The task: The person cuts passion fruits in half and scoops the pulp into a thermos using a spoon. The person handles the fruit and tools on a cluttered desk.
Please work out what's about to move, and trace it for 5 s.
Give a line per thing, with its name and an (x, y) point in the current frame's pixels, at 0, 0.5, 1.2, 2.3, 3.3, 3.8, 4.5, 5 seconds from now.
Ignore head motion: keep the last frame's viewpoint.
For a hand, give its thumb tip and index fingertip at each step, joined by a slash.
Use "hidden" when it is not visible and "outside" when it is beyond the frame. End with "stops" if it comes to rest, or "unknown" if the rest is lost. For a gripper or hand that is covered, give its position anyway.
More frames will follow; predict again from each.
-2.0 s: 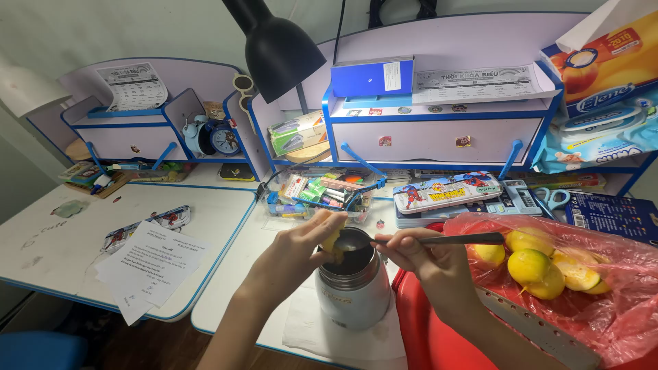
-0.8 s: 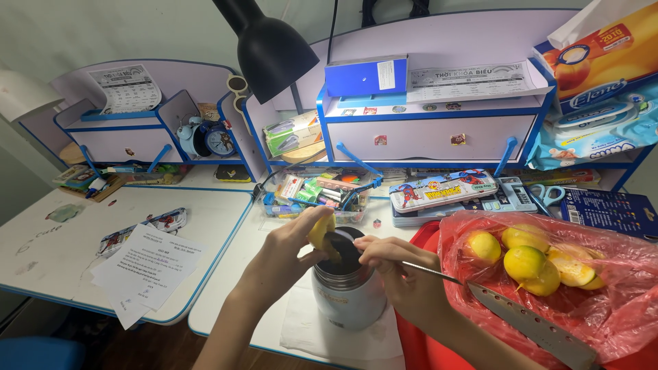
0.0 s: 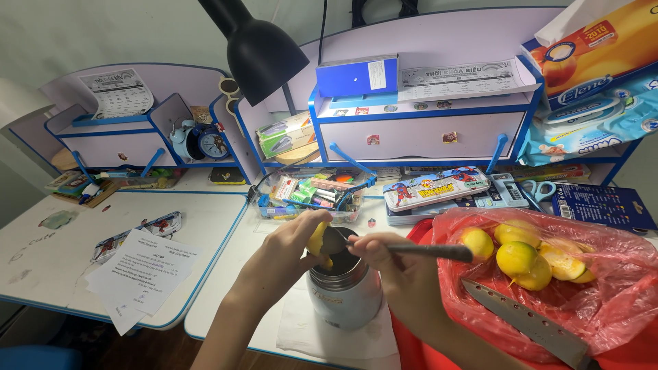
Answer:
metal spoon: (391, 248) (394, 242) (378, 246) outside outside outside (655, 321) (655, 321)
kitchen knife with black handle: (535, 326) (535, 326) (535, 326) (535, 326) (535, 326) (535, 326) (535, 326) (561, 343)
yellow passion fruit half shell: (318, 238) (315, 237) (316, 239) (527, 247) (569, 290) stops
yellow passion fruit: (476, 245) (476, 245) (476, 245) hidden (491, 244) (482, 245) (483, 258) (485, 275)
left hand: (325, 260)/(326, 217) (320, 263)/(338, 217) (319, 260)/(339, 225) (521, 282)/(527, 240) (484, 245)/(484, 228) (472, 261)/(482, 222) (486, 281)/(474, 237) (487, 303)/(481, 254)
right hand: (372, 244)/(359, 242) (385, 235)/(373, 238) (357, 239)/(346, 247) outside (615, 302)/(603, 288) (589, 348)/(567, 331) outside/(580, 328) outside/(603, 362)

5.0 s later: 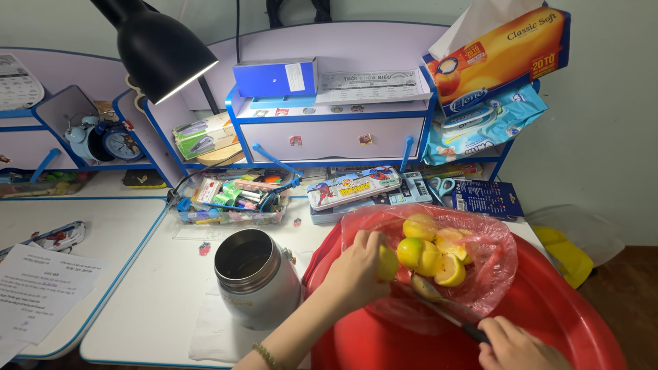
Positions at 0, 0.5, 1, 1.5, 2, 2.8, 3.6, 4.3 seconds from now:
kitchen knife with black handle: (452, 316) (443, 292) (437, 297) (441, 284) (438, 265) (429, 300) (409, 284) (393, 266)
yellow passion fruit: (385, 263) (382, 276) (372, 265) (374, 268) (374, 271) (375, 266) (372, 274) (375, 277)
left hand: (384, 288)/(380, 244) (381, 301)/(373, 263) (365, 278)/(366, 246) (377, 276)/(362, 256) (376, 276)/(365, 262) (379, 272)/(367, 252) (376, 277)/(362, 265) (377, 282)/(368, 267)
right hand: (485, 348)/(482, 327) (487, 330)/(489, 332) (488, 327)/(478, 313) (504, 301)/(485, 284) (462, 250)/(501, 263) (459, 322)/(464, 324) (436, 318)/(437, 292) (412, 300)/(425, 297)

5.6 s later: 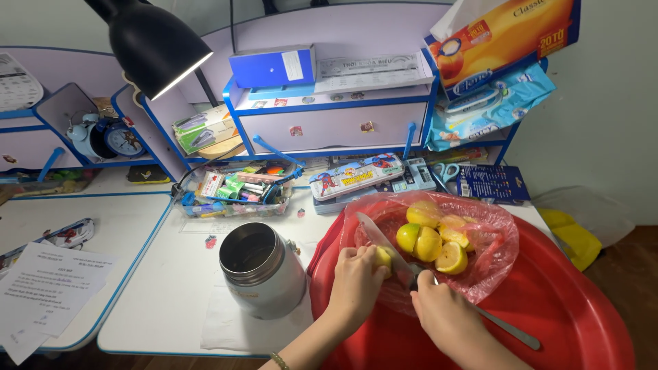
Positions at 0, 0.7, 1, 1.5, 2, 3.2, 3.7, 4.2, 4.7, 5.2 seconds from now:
kitchen knife with black handle: (396, 259) (406, 296) (414, 298) (433, 273) (382, 268) hidden hidden hidden (258, 300) (258, 300)
yellow passion fruit: (380, 260) (379, 259) (376, 256) (372, 258) (332, 208) (218, 226) (226, 224) (224, 227) (221, 229) (218, 230)
left hand: (384, 270)/(378, 261) (375, 260)/(367, 253) (380, 259)/(365, 242) (380, 270)/(361, 245) (341, 219)/(317, 193) (229, 244)/(214, 210) (234, 236)/(202, 199) (230, 235)/(215, 205) (218, 240)/(217, 211) (216, 239)/(218, 209)
right hand: (416, 297)/(434, 295) (422, 332)/(438, 322) (440, 330)/(457, 318) (465, 313)/(476, 307) (407, 287)/(425, 275) (231, 225)/(223, 206) (236, 224)/(234, 207) (234, 228)/(232, 208) (241, 228)/(231, 213) (251, 224)/(237, 210)

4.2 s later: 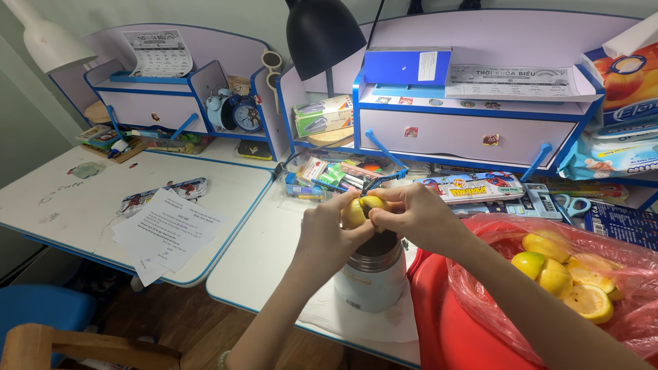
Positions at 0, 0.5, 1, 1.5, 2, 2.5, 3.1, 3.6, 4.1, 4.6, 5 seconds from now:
yellow passion fruit: (363, 213) (359, 214) (356, 214) (351, 212) (356, 209) (353, 209) (353, 208) (354, 205) (375, 222) (376, 200) (358, 207)
left hand: (375, 221)/(357, 189) (360, 224)/(356, 195) (358, 222)/(359, 193) (352, 218)/(357, 194) (370, 229)/(367, 186) (359, 200)/(355, 189) (345, 183)/(356, 201) (381, 219)/(357, 189) (373, 225)/(377, 198) (373, 222)/(370, 195) (377, 218)/(359, 192)
right hand: (375, 215)/(368, 195) (381, 217)/(367, 200) (391, 216)/(372, 199) (404, 209)/(382, 196) (380, 207)/(367, 192) (384, 205)/(369, 202) (391, 227)/(377, 205) (390, 202)/(374, 198) (387, 187)/(382, 209) (386, 178)/(385, 198) (389, 176)/(387, 193)

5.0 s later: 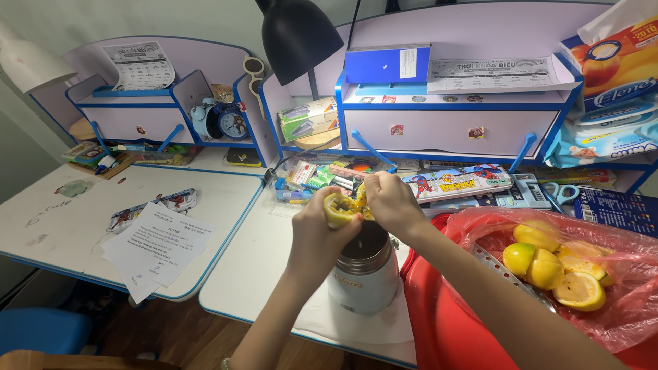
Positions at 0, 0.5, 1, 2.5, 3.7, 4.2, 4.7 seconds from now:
metal spoon: hidden (555, 326) (555, 326) (555, 326) (599, 234) (419, 235) (394, 246)
yellow passion fruit: (340, 209) (322, 205) (321, 204) (356, 223) (358, 212) (344, 206) (342, 207)
yellow passion fruit half with pulp: (365, 199) (363, 208) (361, 219) (469, 269) stops
left hand: (360, 218)/(340, 193) (347, 198)/(345, 202) (342, 195)/(337, 205) (371, 240)/(351, 206) (362, 230)/(357, 188) (343, 217)/(339, 185) (340, 216)/(341, 183)
right hand: (371, 174)/(371, 192) (373, 201)/(363, 195) (371, 229)/(361, 208) (553, 293)/(559, 294) (588, 257)/(565, 233) (404, 231)/(387, 218) (377, 236)/(371, 225)

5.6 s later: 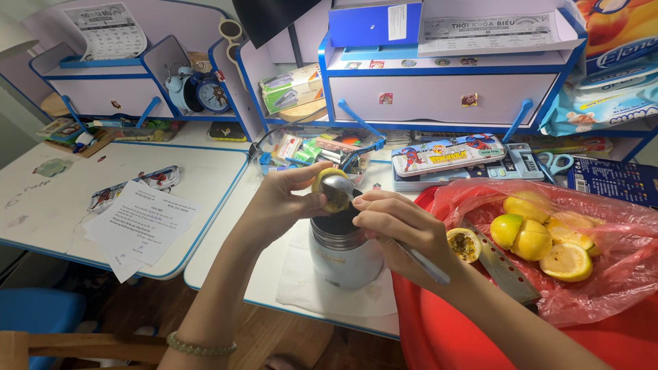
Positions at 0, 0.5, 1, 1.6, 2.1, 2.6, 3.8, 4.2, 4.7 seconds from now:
metal spoon: (386, 228) (418, 238) (408, 212) (402, 233) (393, 267) (414, 227) (420, 234) (420, 216) (422, 209)
left hand: (329, 198)/(335, 166) (332, 204)/(339, 163) (332, 204)/(342, 166) (328, 210)/(341, 166) (330, 206)/(338, 167) (333, 218)/(339, 168) (335, 217)/(340, 175) (334, 212)/(343, 176) (330, 213)/(339, 166)
right hand: (369, 218)/(362, 214) (397, 226)/(385, 229) (388, 208)/(376, 209) (388, 233)/(377, 230) (390, 262)/(382, 255) (391, 220)/(378, 221) (396, 219)/(384, 223) (406, 208)/(387, 214) (407, 202)/(384, 203)

